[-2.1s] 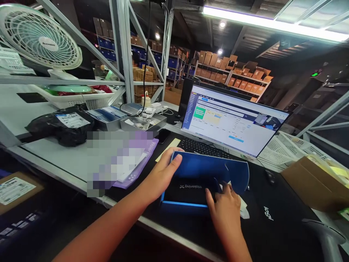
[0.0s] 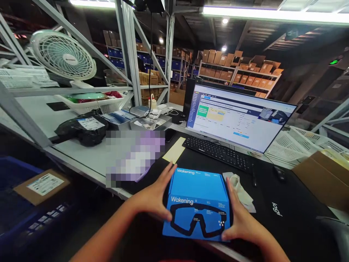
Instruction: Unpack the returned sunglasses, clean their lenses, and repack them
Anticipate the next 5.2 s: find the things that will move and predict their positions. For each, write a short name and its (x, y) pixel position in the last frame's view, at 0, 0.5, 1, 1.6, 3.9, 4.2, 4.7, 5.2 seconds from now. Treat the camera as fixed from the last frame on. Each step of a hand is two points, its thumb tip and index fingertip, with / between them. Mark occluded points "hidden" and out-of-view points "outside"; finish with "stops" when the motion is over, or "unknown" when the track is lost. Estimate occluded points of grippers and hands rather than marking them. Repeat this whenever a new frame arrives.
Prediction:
blue sunglasses box: (197, 204) (201, 187) (197, 179) (210, 165) stops
grey barcode scanner: (337, 233) (337, 233) (335, 232) (250, 193) (314, 218) (316, 227) stops
left hand: (170, 226)/(173, 168) (180, 180)/(178, 170) (181, 193)/(189, 192) (161, 206)/(169, 214) (178, 141)/(178, 139) (174, 147)/(167, 144) (173, 148)/(165, 145) (174, 153)/(166, 145)
right hand: (224, 233)/(231, 181) (230, 193)/(231, 171) (325, 224)/(330, 230) (248, 210)/(248, 203) (307, 204)/(313, 203) (277, 172)/(287, 168) (272, 172)/(278, 168) (276, 174)/(279, 169)

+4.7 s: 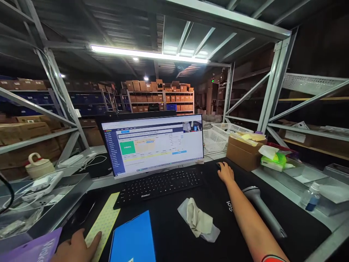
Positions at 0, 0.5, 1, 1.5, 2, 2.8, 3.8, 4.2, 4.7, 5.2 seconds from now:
yellow sticker sheet: (104, 224) (104, 224) (104, 225) (104, 222) (100, 227) (94, 230) (88, 225) (93, 224) (92, 225) (88, 224)
black computer mouse: (219, 167) (222, 167) (221, 166) (222, 166) (222, 167) (215, 174) stops
left hand: (99, 227)/(83, 231) (103, 235)/(84, 231) (102, 233)/(88, 229) (99, 226)/(79, 230) (85, 236)/(79, 234) (94, 248)/(91, 230) (103, 228)/(84, 223) (106, 230)/(94, 223) (97, 225)/(96, 222) (92, 223)/(93, 221)
right hand: (218, 170)/(220, 164) (221, 170)/(221, 164) (219, 170)/(221, 164) (219, 169)/(223, 163) (222, 171)/(224, 164) (139, 195)/(135, 197) (106, 225)/(103, 224) (110, 230)/(107, 227) (108, 228)/(108, 226) (103, 225)/(107, 227)

